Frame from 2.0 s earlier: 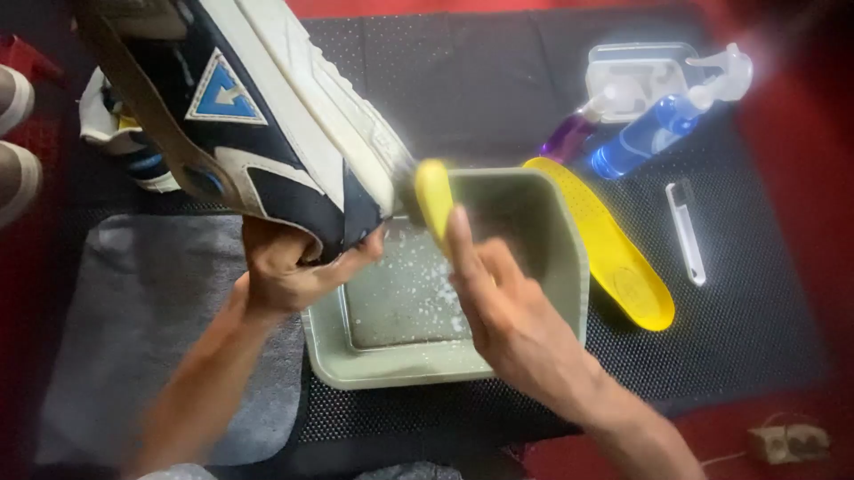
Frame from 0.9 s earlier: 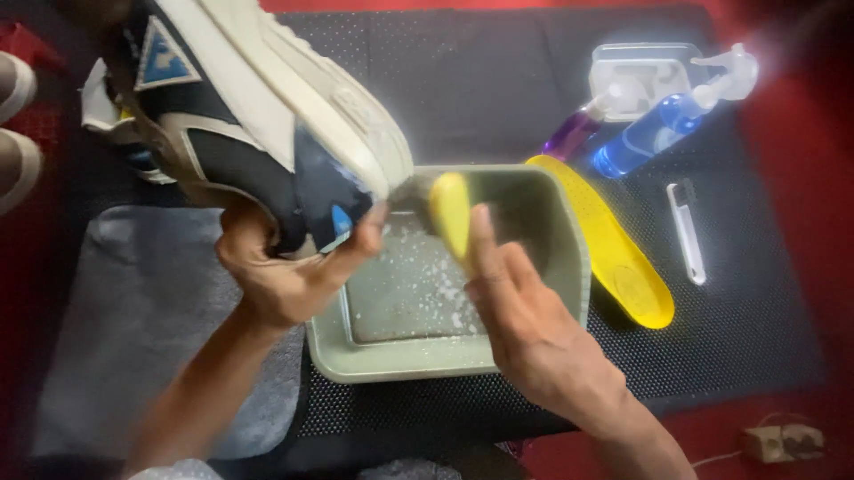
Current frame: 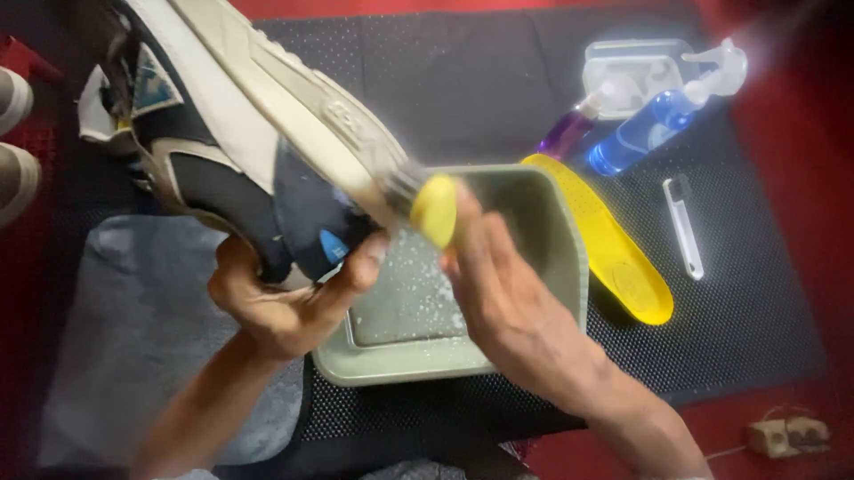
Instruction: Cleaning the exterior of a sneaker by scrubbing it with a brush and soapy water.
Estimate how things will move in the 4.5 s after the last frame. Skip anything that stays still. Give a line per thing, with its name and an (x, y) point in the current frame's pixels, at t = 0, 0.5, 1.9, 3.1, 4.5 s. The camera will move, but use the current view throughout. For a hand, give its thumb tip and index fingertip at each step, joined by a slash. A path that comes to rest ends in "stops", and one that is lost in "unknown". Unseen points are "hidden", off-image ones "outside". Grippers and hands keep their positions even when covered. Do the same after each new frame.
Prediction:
unlaced black and white sneaker: (247, 133) (252, 131) (248, 129) (271, 119) (258, 115)
yellow scrub brush: (435, 213) (436, 200) (449, 233) (484, 175) (439, 229)
left hand: (366, 252)/(253, 238) (381, 242)/(338, 218) (344, 206)/(270, 151) (393, 234)/(326, 252) (380, 212)/(333, 224)
right hand: (447, 271)/(456, 196) (442, 261)/(469, 188) (495, 243)/(457, 214) (491, 249)/(522, 166) (463, 300)/(462, 230)

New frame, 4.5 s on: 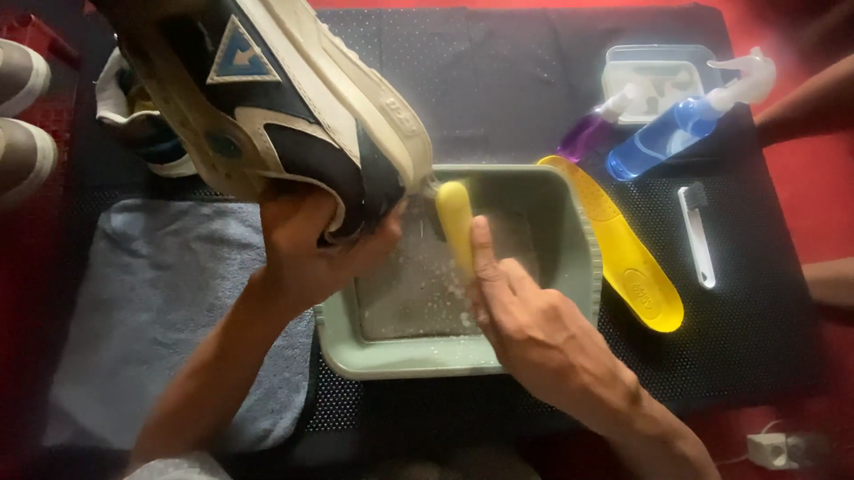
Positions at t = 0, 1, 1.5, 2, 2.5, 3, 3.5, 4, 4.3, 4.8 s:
unlaced black and white sneaker: (280, 107) (286, 115) (291, 110) (320, 116) (321, 110) (313, 110) (307, 105) (302, 107) (291, 100) (289, 102)
yellow scrub brush: (456, 227) (460, 197) (454, 163) (461, 134) (464, 117) (487, 140) (493, 177) (500, 183) (456, 231) (454, 202)
left hand: (399, 208)/(351, 219) (405, 219)/(359, 236) (392, 217)/(340, 242) (393, 257)/(390, 185) (396, 233)/(364, 240) (393, 231)/(340, 247) (391, 231)/(342, 234) (393, 226)/(326, 254) (390, 219)/(338, 243) (392, 227)/(327, 256)
right hand: (478, 300)/(480, 229) (470, 257)/(482, 208) (472, 236)/(484, 167) (477, 207)/(493, 146) (483, 195)/(497, 121) (496, 211)/(515, 139) (499, 246)/(518, 172) (506, 249)/(527, 176) (484, 288)/(480, 222) (473, 264)/(486, 201)

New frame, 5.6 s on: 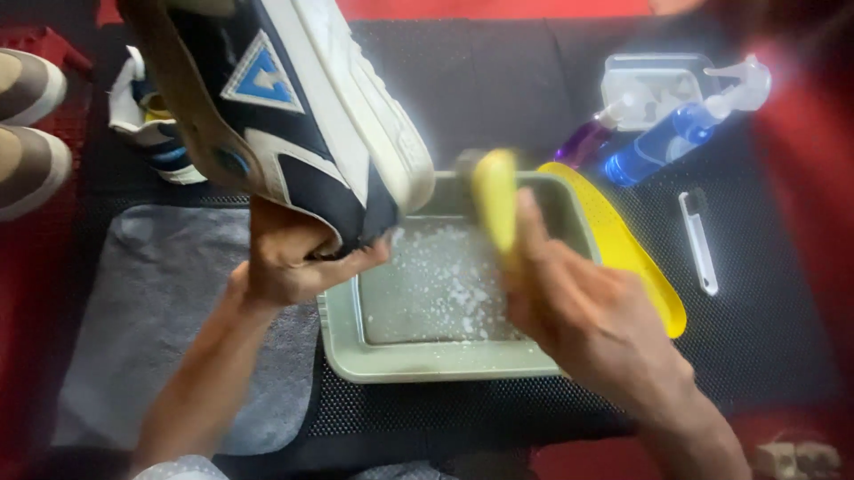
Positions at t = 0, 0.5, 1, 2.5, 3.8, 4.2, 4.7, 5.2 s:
unlaced black and white sneaker: (287, 109) (277, 103) (296, 109) (287, 127) (323, 127) (319, 129) (343, 109) (323, 85)
yellow scrub brush: (498, 207) (485, 206) (460, 234) (458, 224) (513, 213) (533, 240) (487, 154) (476, 121)
left hand: (386, 224)/(347, 251) (380, 205)/(334, 235) (392, 218)/(341, 246) (398, 246)/(351, 233) (395, 174)/(337, 134) (385, 187)/(336, 167) (435, 230)/(391, 154) (427, 203)/(392, 198)
right hand: (518, 278)/(529, 206) (515, 295)/(510, 207) (484, 303)/(484, 225) (469, 259)/(482, 208) (513, 251)/(508, 207) (511, 265)/(516, 218) (504, 228)/(542, 142) (512, 197)/(536, 115)

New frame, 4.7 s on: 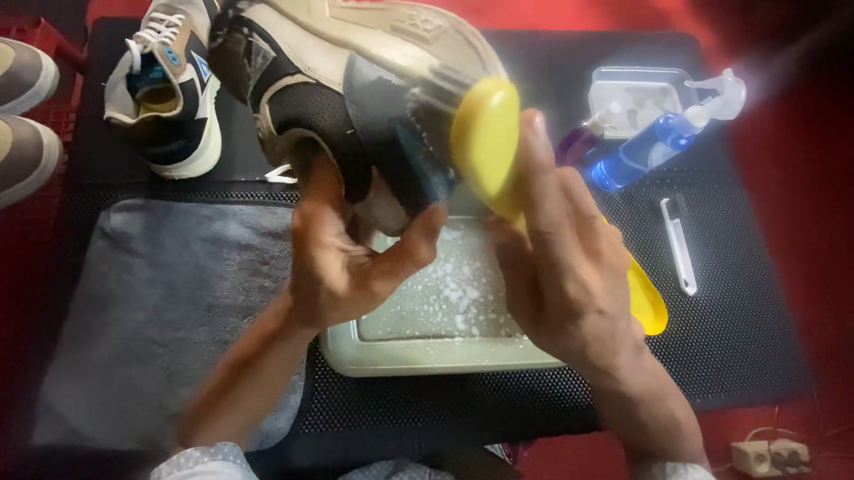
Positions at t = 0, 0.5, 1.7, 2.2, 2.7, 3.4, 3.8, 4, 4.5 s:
unlaced black and white sneaker: (354, 100) (331, 79) (438, 122) (450, 111) (449, 106) (339, 89) (375, 118) (412, 125) (406, 108)
yellow scrub brush: (488, 147) (475, 116) (606, 127) (603, 121) (606, 129) (687, 134) (700, 176) (690, 175) (620, 208)
left hand: (437, 219)/(397, 145) (428, 196)/(395, 190) (459, 258)/(441, 267) (484, 283)/(472, 252) (476, 228)/(464, 231) (358, 167)/(325, 84) (338, 119)/(327, 145) (402, 144)/(391, 153) (411, 150)/(402, 147)
right hand: (503, 219)/(542, 135) (510, 190)/(536, 111) (577, 166)/(532, 137) (543, 188)/(501, 139) (534, 199)/(524, 158) (646, 202)/(688, 182) (686, 216)/(713, 178) (684, 208)/(692, 182) (644, 220)/(632, 222)

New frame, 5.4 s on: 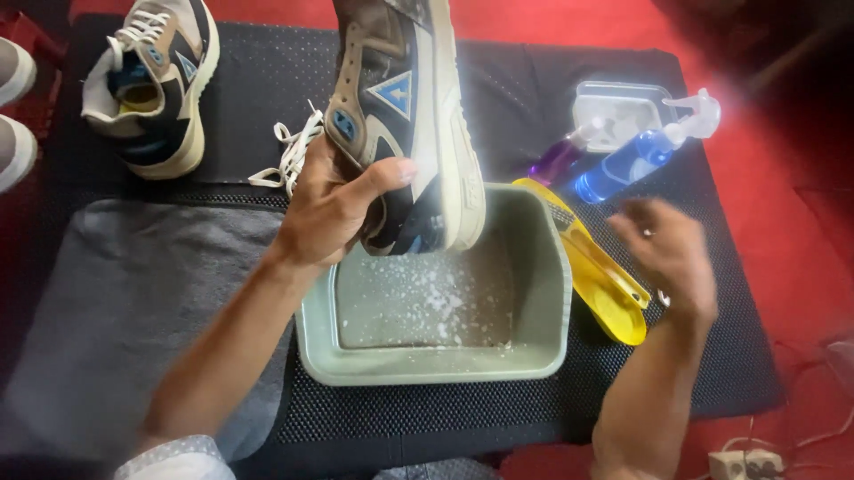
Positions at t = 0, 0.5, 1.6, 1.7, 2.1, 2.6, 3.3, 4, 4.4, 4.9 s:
unlaced black and white sneaker: (404, 120) (386, 105) (363, 88) (365, 88) (386, 94) (391, 95) (391, 96) (369, 101) (350, 97) (358, 102)
yellow scrub brush: (594, 253) (594, 253) (594, 253) (594, 253) (594, 253) (594, 253) (594, 253) (569, 234) (648, 245) (436, 149)
blue spray bottle: (636, 157) (626, 153) (503, 295) (498, 289) (508, 266) (721, 201) (656, 185) stops
left hand: (411, 168)/(402, 133) (381, 141)/(369, 135) (385, 140)/(377, 145) (389, 138)/(384, 140) (406, 148)/(388, 169) (401, 146)/(397, 117) (392, 139)/(379, 125) (383, 125)/(371, 126) (358, 124)/(351, 143) (383, 156)/(384, 154)
right hand: (615, 219)/(623, 208) (632, 150)/(673, 132) (491, 314)/(492, 249) (486, 308)/(490, 244) (484, 281)/(489, 220) (704, 185)/(766, 169) (629, 169)/(652, 167) (581, 259)/(583, 238) (669, 281)/(681, 252) (475, 225)/(473, 162)

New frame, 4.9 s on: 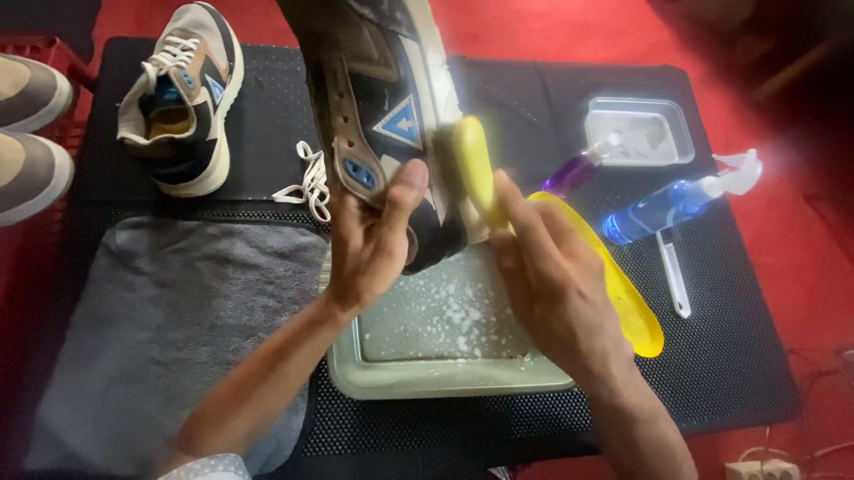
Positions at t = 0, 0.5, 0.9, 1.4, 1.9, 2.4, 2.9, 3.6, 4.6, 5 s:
unlaced black and white sneaker: (391, 127) (376, 123) (355, 117) (356, 116) (367, 120) (415, 123) (417, 117) (398, 116) (386, 113) (436, 129)
yellow scrub brush: (478, 176) (485, 163) (482, 206) (483, 199) (507, 191) (536, 165) (545, 148) (500, 213) (508, 197) (537, 145)
left hand: (415, 177)/(414, 174) (401, 165)/(385, 169) (370, 151)/(361, 147) (364, 140)/(358, 141) (374, 149)/(357, 182) (417, 169)/(409, 182) (418, 172)/(390, 215) (407, 173)/(381, 218) (392, 168)/(375, 206) (415, 185)/(382, 223)
right hand: (502, 241)/(500, 181) (506, 230)/(514, 167) (515, 270)/(514, 211) (514, 262)/(514, 203) (530, 248)/(530, 194) (547, 225)/(544, 174) (536, 218)/(545, 159) (547, 269)/(511, 210) (536, 259)/(518, 198) (533, 222)/(546, 164)

